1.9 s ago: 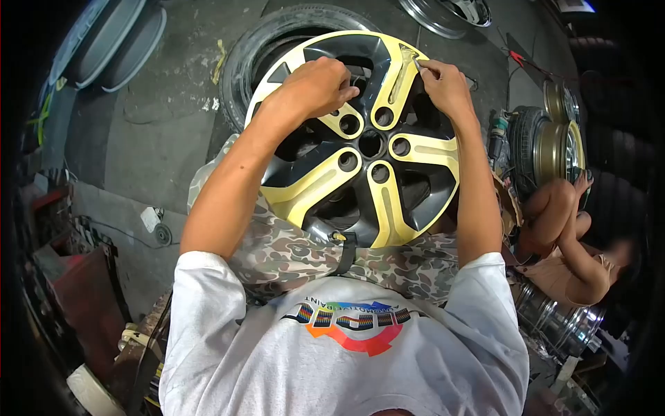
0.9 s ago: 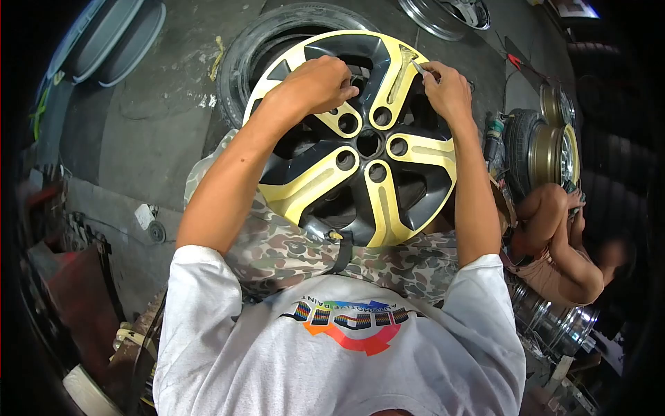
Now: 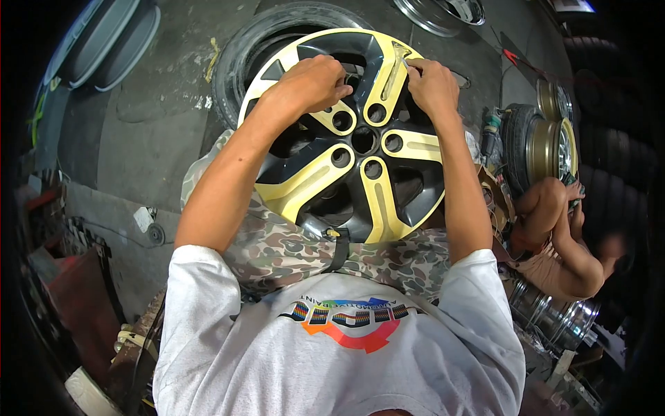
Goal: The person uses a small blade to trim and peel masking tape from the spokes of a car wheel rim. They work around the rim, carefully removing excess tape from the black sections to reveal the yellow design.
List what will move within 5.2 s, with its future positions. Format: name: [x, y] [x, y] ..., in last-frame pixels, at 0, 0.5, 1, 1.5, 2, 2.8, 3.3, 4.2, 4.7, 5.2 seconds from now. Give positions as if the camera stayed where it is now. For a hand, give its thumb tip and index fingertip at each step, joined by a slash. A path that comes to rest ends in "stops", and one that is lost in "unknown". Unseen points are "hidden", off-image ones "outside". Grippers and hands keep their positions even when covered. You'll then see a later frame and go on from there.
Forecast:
small metal blade: [406, 64] [422, 76] [405, 66] [401, 66] [402, 70] [399, 77] [397, 84] [394, 89] [392, 93] [385, 97]
left hand: [347, 90]/[332, 87] [395, 44]/[395, 35] [394, 44]/[386, 42] [394, 44]/[389, 39] [394, 42]/[388, 38] [393, 40]/[387, 36] [391, 39]/[385, 37] [389, 36]/[379, 34] stops
right hand: [411, 69]/[409, 62] [425, 85]/[421, 80] [409, 71]/[410, 66] [410, 70]/[406, 65] [411, 74]/[411, 71] [405, 80]/[404, 76] [403, 86]/[403, 83] [401, 93]/[402, 88] [398, 97]/[397, 93] [392, 103]/[391, 97]

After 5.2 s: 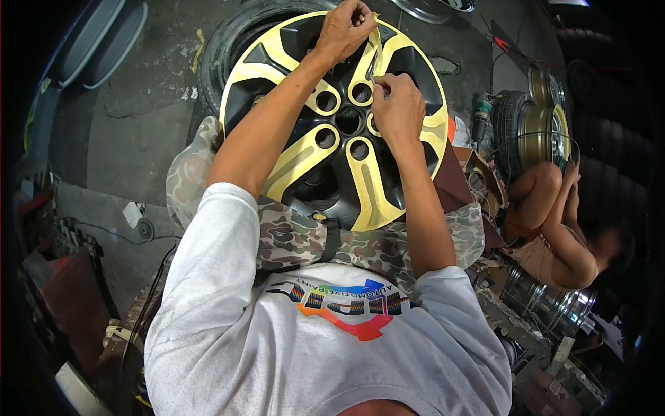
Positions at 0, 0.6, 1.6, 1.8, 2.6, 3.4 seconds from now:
small metal blade: [373, 80] [370, 81] [424, 90] [416, 136] [492, 156] [467, 165]
strip of yellow masking tape: [376, 46] [378, 47] [387, 62] [406, 52] [336, 43] hidden
left hand: [374, 15]/[365, 16] [376, 16]/[367, 17] [384, 15]/[377, 12] [417, 53]/[411, 46] [317, 31]/[326, 26] [324, 33]/[326, 32]
right hand: [379, 86]/[379, 80] [375, 89]/[376, 85] [400, 87]/[402, 75] [408, 72]/[404, 71] [483, 149]/[488, 157] [457, 160]/[464, 161]

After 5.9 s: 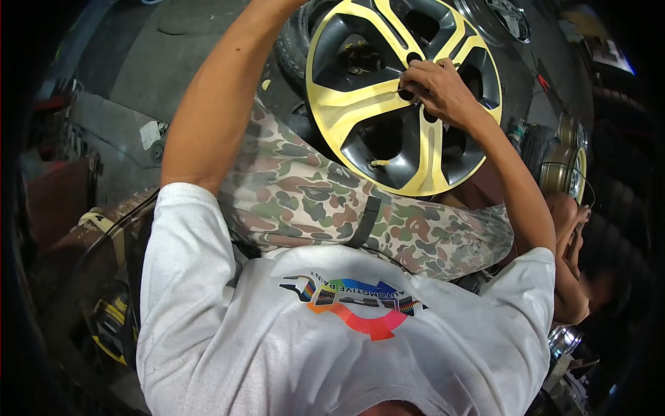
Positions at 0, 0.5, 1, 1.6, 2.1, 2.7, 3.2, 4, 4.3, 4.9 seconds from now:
black wheel rim masked with yellow tape: hidden hidden [420, 84] [418, 83] [416, 79] [406, 70] [416, 66] stops
small metal blade: hidden hidden [396, 92] [390, 94] [499, 134] [464, 148] [451, 136] [414, 106] stops

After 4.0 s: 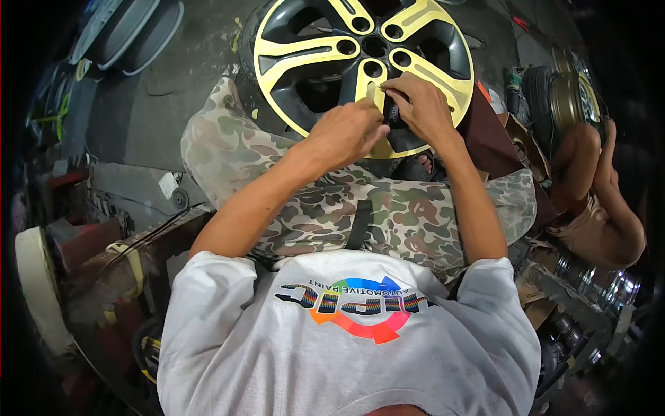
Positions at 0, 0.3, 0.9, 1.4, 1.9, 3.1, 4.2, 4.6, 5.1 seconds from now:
small metal blade: [382, 88] [382, 83] [379, 87] [381, 80] [378, 82] [375, 93] [380, 110] stops
left hand: [385, 130]/[375, 125] [382, 136]/[375, 130] [378, 139]/[371, 133] [380, 138]/[371, 134] [378, 140]/[370, 133] [373, 148]/[361, 145] [384, 180]/[372, 169] stops
right hand: [391, 91]/[389, 86] [390, 84]/[393, 80] [383, 89]/[386, 87] [389, 83]/[389, 78] [385, 83]/[384, 77] [380, 100]/[380, 96] [388, 116]/[386, 111] [384, 118]/[382, 111] [388, 114]/[384, 108]

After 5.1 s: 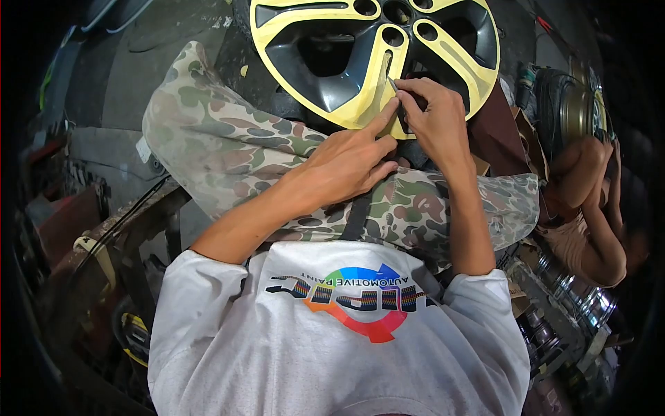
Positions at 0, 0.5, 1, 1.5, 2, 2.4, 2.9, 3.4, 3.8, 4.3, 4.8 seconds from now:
small metal blade: [393, 84] [391, 93] [387, 94] [389, 98] [384, 99] [386, 102] [381, 104] [387, 106] stops
left hand: [390, 169]/[378, 154] [386, 173]/[373, 160] [386, 173]/[373, 161] [385, 178]/[372, 166] [380, 179]/[368, 169] [381, 181]/[369, 171] [378, 182]/[364, 174] [381, 178]/[368, 170] stops
right hand: [406, 93]/[402, 85] [401, 101]/[398, 95] [397, 102]/[395, 97] [399, 109]/[398, 101] [393, 110]/[391, 101] [399, 114]/[397, 106] [391, 114]/[388, 104] [398, 115]/[396, 107] stops

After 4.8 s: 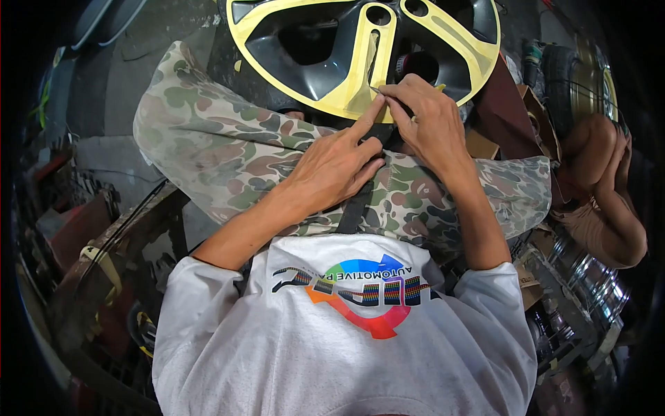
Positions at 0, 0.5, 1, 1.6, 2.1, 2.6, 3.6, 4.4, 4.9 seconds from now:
black wheel rim masked with yellow tape: [382, 1] [384, 0] [379, 1] outside outside outside outside outside hidden
small metal blade: [375, 89] [371, 90] [373, 92] [367, 96] [374, 100] [370, 103] [485, 79] [518, 36] [520, 103]
left hand: [376, 165]/[365, 158] [375, 165]/[363, 160] [376, 165]/[365, 159] [371, 170]/[360, 164] [376, 171]/[363, 164] [372, 172]/[360, 165] outside outside [550, 389]/outside
right hand: [390, 101]/[387, 91] [389, 100]/[382, 92] [389, 104]/[385, 93] [382, 111]/[376, 97] [389, 116]/[384, 101] [383, 120]/[381, 108] [478, 70]/[459, 86] [503, 27]/[508, 35] [511, 93]/[507, 91]

